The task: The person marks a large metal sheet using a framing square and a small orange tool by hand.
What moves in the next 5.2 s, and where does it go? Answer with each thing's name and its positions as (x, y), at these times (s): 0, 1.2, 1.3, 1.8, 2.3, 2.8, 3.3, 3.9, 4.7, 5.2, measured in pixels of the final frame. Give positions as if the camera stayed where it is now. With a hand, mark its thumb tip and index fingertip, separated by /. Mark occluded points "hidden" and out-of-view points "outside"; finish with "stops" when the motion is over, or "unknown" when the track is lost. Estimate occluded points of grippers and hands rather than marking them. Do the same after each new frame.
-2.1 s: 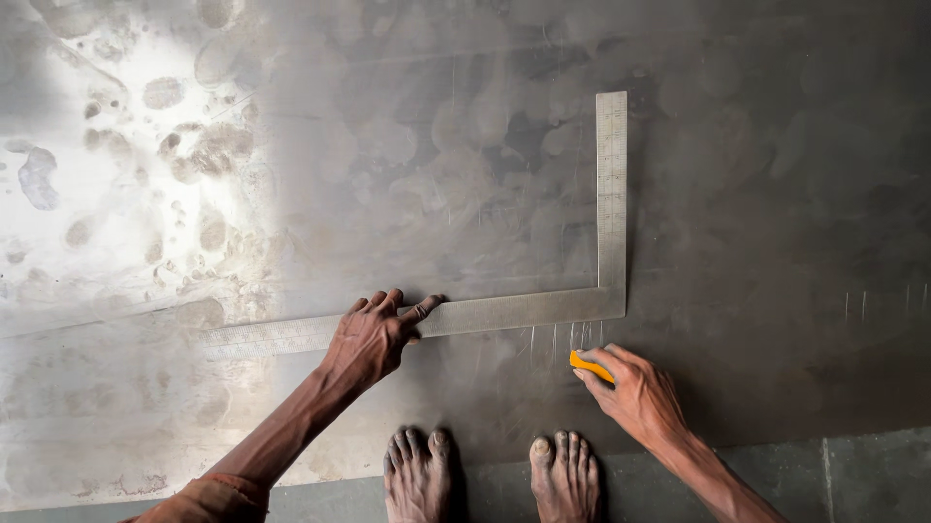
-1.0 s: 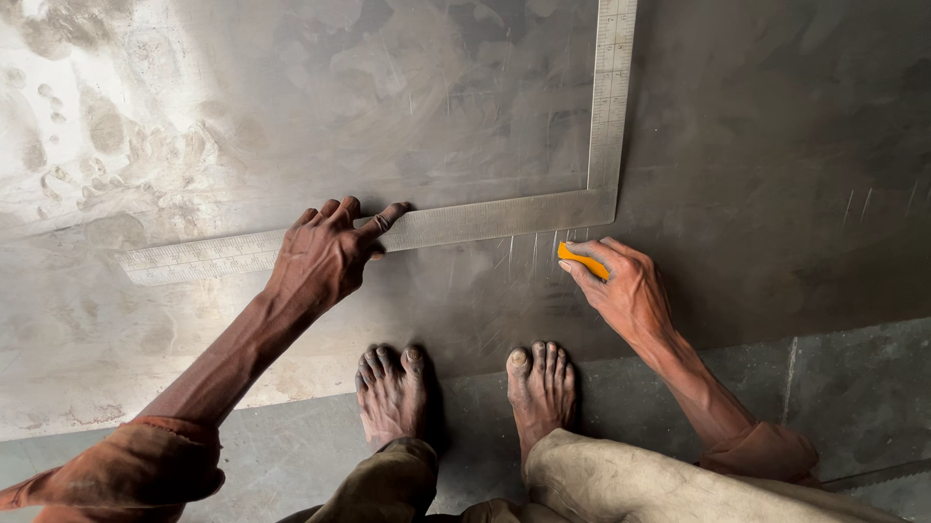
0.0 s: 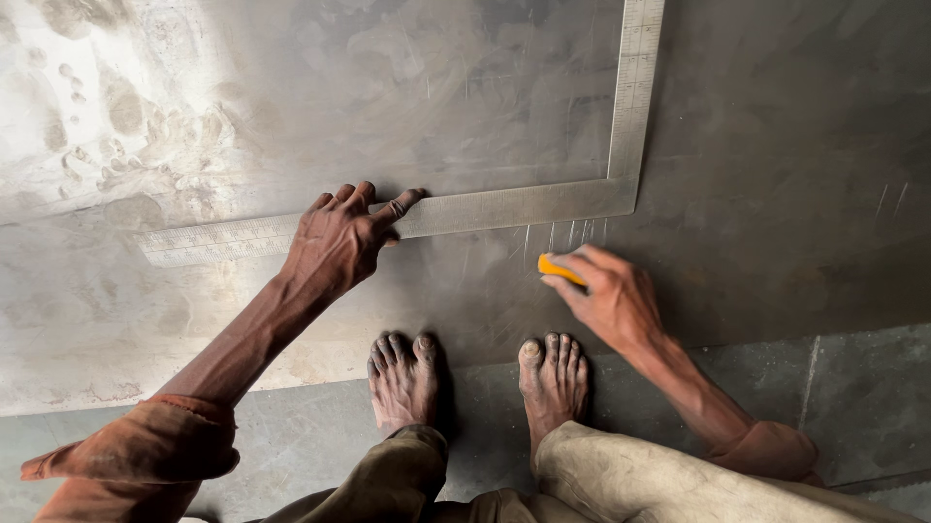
small orange utility knife: (566, 272) (657, 188) (656, 187) (647, 189) (648, 190) (647, 193) (648, 192) (649, 191) (538, 246) (521, 246)
right hand: (551, 283)/(550, 258) (624, 202)/(640, 191) (625, 202)/(642, 191) (616, 213)/(641, 185) (622, 209)/(648, 175) (622, 212)/(648, 178) (622, 212)/(646, 179) (623, 211)/(647, 178) (523, 258)/(523, 227) (507, 258)/(506, 230)

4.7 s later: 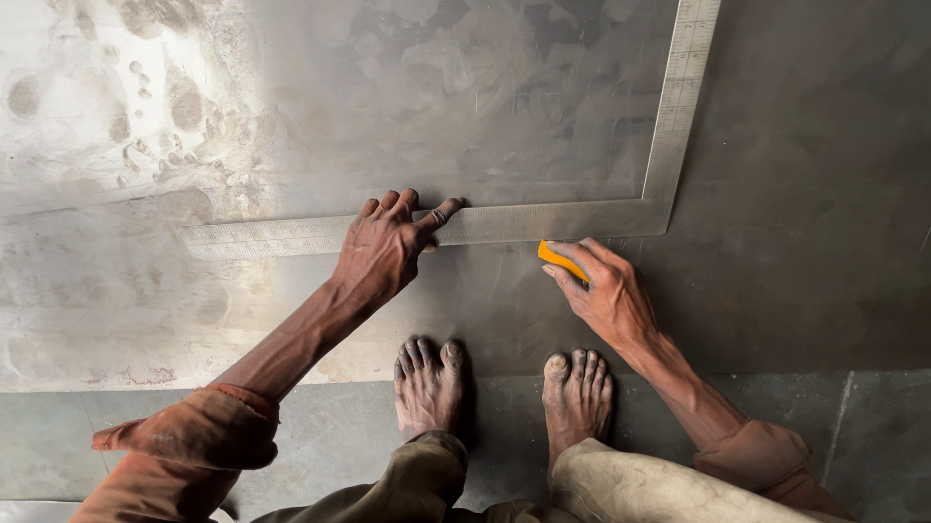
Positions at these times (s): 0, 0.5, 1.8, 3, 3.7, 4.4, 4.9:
steel L-shaped framing square: (516, 224) (518, 223) (515, 224) (427, 221) (392, 203) (438, 150) (421, 152)
small orange utility knife: (566, 263) (549, 262) (543, 262) (585, 181) (596, 186) (568, 113) (555, 117)
left hand: (427, 241)/(458, 199) (428, 243)/(460, 199) (432, 247)/(463, 203) (227, 223)/(228, 207) (191, 222)/(170, 192) (202, 208)/(209, 154) (194, 197)/(205, 153)
right hand: (550, 274)/(552, 244) (535, 274)/(535, 246) (527, 274)/(529, 254) (567, 205)/(577, 178) (563, 197)/(563, 190) (549, 147)/(564, 134) (538, 147)/(558, 130)

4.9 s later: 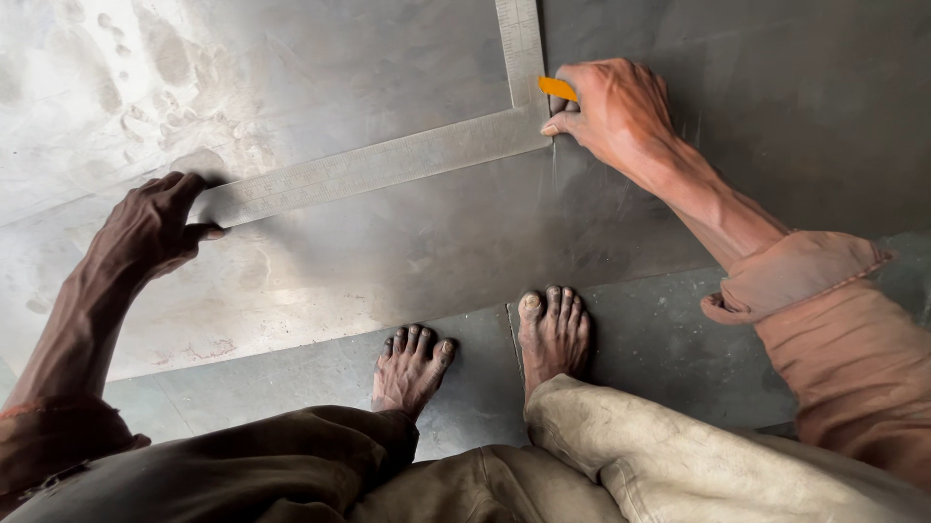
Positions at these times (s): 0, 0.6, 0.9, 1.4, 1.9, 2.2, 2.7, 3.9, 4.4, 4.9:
steel L-shaped framing square: (422, 155) (425, 151) (424, 159) (417, 170) (418, 167) (415, 167) (428, 151) (523, 175) (526, 169) (490, 198)
small orange utility knife: (561, 90) (560, 87) (550, 91) (555, 100) (567, 118) (555, 125) (600, 99) (757, 125) (513, 340) (409, 399)
left hand: (223, 235)/(227, 192) (439, 357)/(443, 331) (446, 350)/(427, 334) (449, 356)/(428, 338) (453, 355)/(431, 338) (453, 354)/(432, 336) (171, 218)/(159, 191) (255, 213)/(234, 203) (276, 231)/(264, 184) (295, 218)/(293, 190)
right hand: (547, 129)/(568, 104) (549, 123)/(572, 100) (550, 129)/(571, 92) (551, 136)/(570, 100) (559, 141)/(586, 122) (559, 133)/(572, 118) (581, 125)/(599, 118) (711, 135)/(731, 141) (492, 358)/(485, 328) (397, 424)/(394, 394)

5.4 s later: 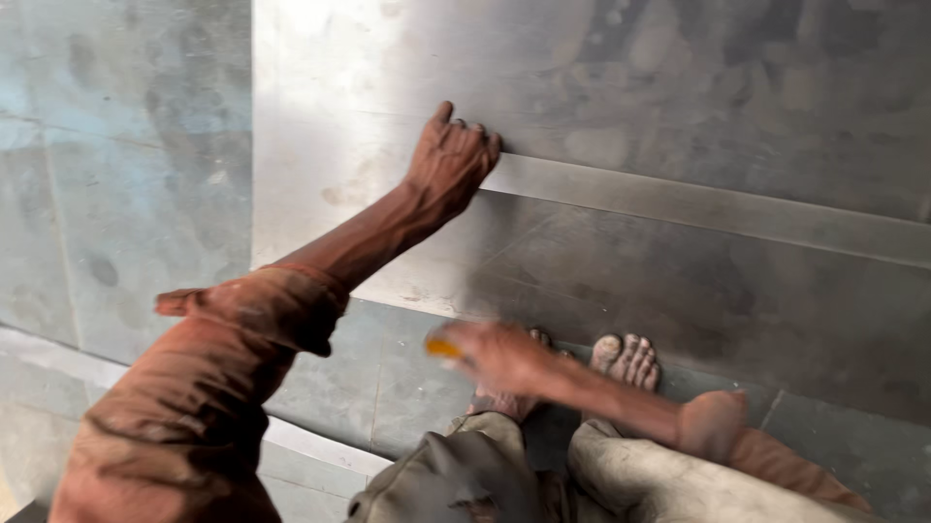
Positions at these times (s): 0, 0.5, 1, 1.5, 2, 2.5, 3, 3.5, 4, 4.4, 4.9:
steel L-shaped framing square: (727, 211) (654, 180) (676, 195) (711, 222) (791, 219) (785, 202) (800, 209) (808, 212) (802, 213) (807, 204) (791, 218)
small orange utility knife: (448, 349) (847, 154) (656, 238) (635, 190) (704, 206) (615, 238) (610, 228) (612, 226) (608, 225) (611, 223) (604, 226)
left hand: (467, 160)/(489, 133) (406, 175)/(404, 176) (420, 158)/(430, 139) (444, 206)/(445, 188) (471, 201)/(490, 163) (509, 175)/(523, 140) (533, 208)/(539, 157) (536, 209)/(542, 161) (537, 211)/(543, 161) (540, 178)/(554, 139) (525, 180)/(541, 153)
right hand: (446, 365)/(434, 340) (826, 174)/(847, 153) (664, 255)/(660, 233) (632, 204)/(630, 170) (678, 211)/(678, 181) (597, 259)/(603, 236) (589, 237)/(600, 217) (590, 235)/(601, 217) (587, 233)/(602, 218) (593, 238)/(605, 216) (584, 234)/(596, 222)

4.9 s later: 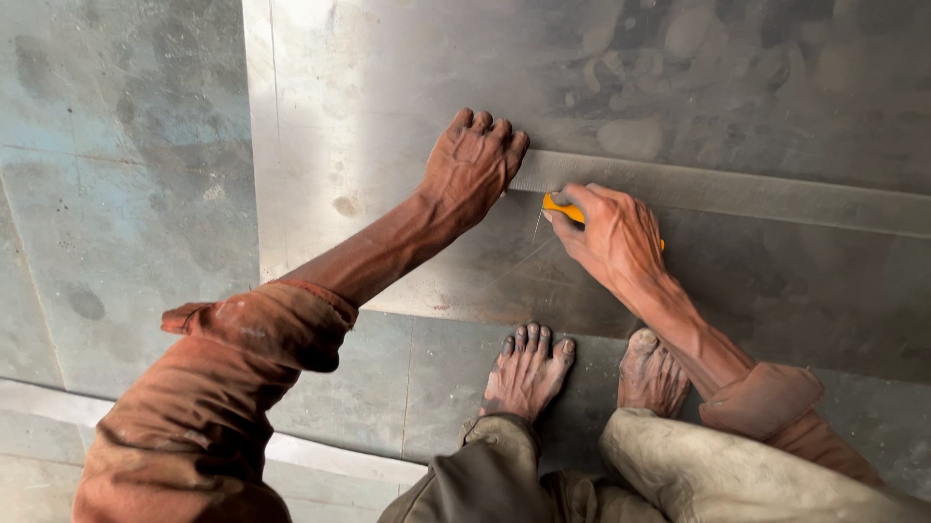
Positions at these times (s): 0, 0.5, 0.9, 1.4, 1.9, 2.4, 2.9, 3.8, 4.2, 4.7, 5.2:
steel L-shaped framing square: (756, 198) (759, 186) (763, 189) (754, 182) (743, 177) (739, 176) (735, 177) (742, 181) (732, 176) (738, 186) (733, 178)
small orange utility knife: (572, 212) (608, 154) (609, 158) (573, 203) (557, 287) (561, 202) (560, 201) (560, 203) (558, 197) (564, 209) (562, 199)
left hand: (490, 167)/(505, 138) (493, 160)/(503, 128) (465, 156)/(481, 118) (467, 155)/(473, 130) (468, 159)/(487, 113) (461, 158)/(476, 127) (468, 152)/(475, 130) (463, 157)/(476, 127) (466, 150)/(474, 129) (465, 157)/(480, 126) (464, 153)/(474, 132)
right hand: (552, 221)/(564, 208) (593, 175)/(612, 134) (594, 189)/(607, 141) (559, 211)/(562, 187) (543, 301)/(544, 291) (547, 213)/(549, 186) (547, 214)/(547, 187) (543, 216)/(550, 193) (544, 205)/(550, 181) stops

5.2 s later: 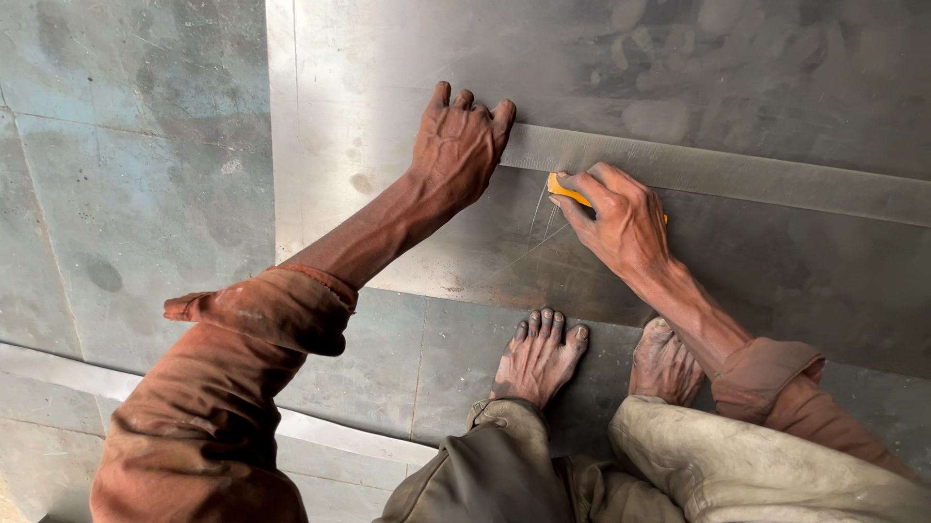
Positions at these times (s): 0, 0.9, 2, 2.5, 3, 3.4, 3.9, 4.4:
small orange utility knife: (576, 195) (581, 195) (558, 199) (573, 193) (548, 271) (574, 187) (555, 255) (665, 152)
left hand: (477, 143)/(489, 122) (488, 137)/(497, 118) (480, 146)/(494, 116) (479, 141)/(487, 124) (483, 133)/(495, 104) (480, 130)/(490, 114) (481, 123)/(492, 104) (482, 138)/(484, 123)
right hand: (560, 205)/(564, 179) (564, 205)/(569, 180) (554, 211)/(562, 196) (557, 200)/(562, 175) (537, 283)/(537, 273) (554, 193)/(562, 170) (539, 259)/(538, 242) (630, 180)/(654, 127)

